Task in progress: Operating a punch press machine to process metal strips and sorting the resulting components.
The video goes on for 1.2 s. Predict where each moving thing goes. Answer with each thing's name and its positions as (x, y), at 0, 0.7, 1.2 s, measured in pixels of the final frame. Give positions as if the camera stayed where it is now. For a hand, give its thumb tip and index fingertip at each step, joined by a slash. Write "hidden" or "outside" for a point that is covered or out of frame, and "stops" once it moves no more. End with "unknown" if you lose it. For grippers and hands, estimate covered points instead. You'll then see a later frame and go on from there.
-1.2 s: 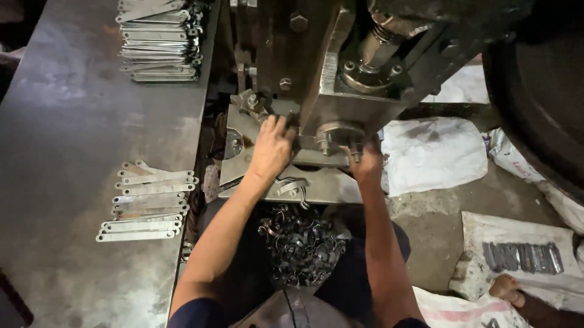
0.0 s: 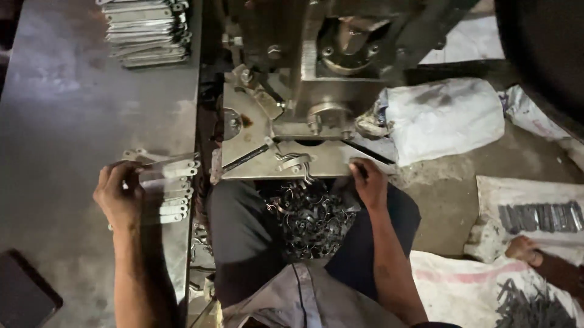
flat metal strip with end holes: (164, 163) (315, 117) (310, 105)
left hand: (138, 171)/(136, 162) (289, 107)/(288, 103) (271, 128)/(278, 110)
right hand: (353, 164)/(355, 160) (347, 133)/(338, 133) (372, 119)/(376, 107)

